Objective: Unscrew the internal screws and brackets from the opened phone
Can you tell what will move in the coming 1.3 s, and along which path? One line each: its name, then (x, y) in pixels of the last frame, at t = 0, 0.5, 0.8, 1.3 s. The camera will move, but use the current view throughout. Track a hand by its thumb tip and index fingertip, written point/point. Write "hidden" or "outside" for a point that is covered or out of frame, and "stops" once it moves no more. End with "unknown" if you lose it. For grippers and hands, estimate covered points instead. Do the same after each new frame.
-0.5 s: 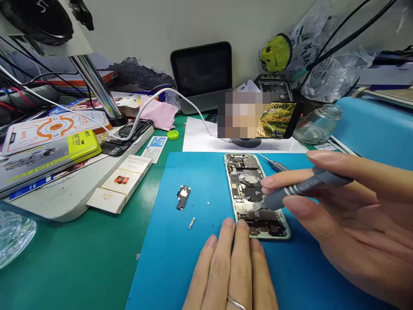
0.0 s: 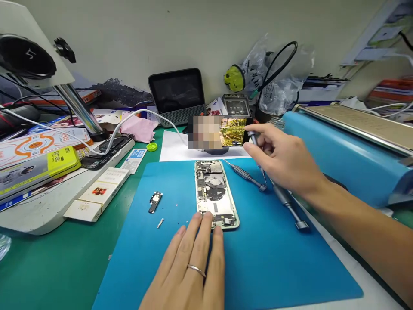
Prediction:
dark gray precision screwdriver: (247, 176) (247, 176) (247, 176) (232, 188)
silver-gray precision screwdriver: (257, 153) (246, 171) (238, 177) (238, 177)
right hand: (243, 141)/(239, 130) (228, 164)/(232, 156) (223, 165)/(227, 157) (219, 172)/(225, 173)

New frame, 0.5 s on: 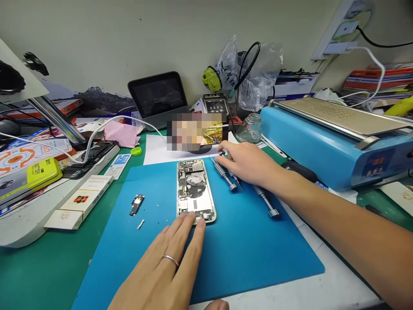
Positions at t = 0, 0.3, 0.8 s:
dark gray precision screwdriver: (223, 174) (223, 174) (213, 183)
silver-gray precision screwdriver: (229, 166) (221, 173) (221, 173)
right hand: (212, 161)/(217, 153) (206, 163)/(211, 155) (201, 169)/(208, 170)

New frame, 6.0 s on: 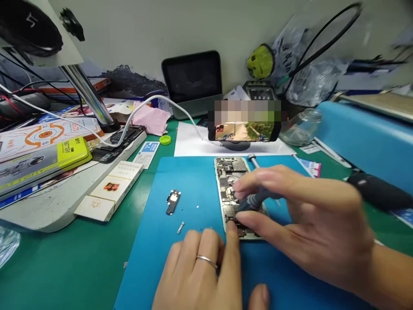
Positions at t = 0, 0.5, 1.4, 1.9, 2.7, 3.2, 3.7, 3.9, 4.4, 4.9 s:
dark gray precision screwdriver: (254, 200) (259, 198) (267, 201) (270, 202) (257, 196) (263, 190) (257, 195) (260, 200) (258, 203) (261, 196)
right hand: (240, 210)/(248, 180) (238, 209)/(243, 174) (250, 204)/(243, 183) (255, 206)/(248, 181) (244, 201)/(246, 168) (245, 196)/(258, 153) (242, 200)/(247, 164) (244, 204)/(254, 171) (250, 204)/(248, 180) (246, 198)/(247, 175)

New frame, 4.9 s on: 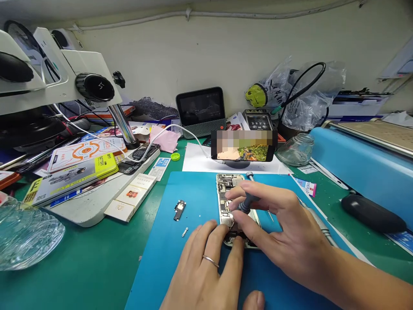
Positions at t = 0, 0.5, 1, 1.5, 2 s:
dark gray precision screwdriver: (245, 206) (243, 203) (249, 204) (255, 209) (257, 211)
left hand: (263, 290)/(241, 236) (263, 288)/(241, 233) (262, 284)/(242, 235) (241, 265)/(240, 232) (236, 264)/(240, 231)
right hand: (236, 208)/(232, 189) (234, 208)/(233, 180) (241, 208)/(244, 177) (249, 213)/(253, 182) (250, 217)/(257, 183)

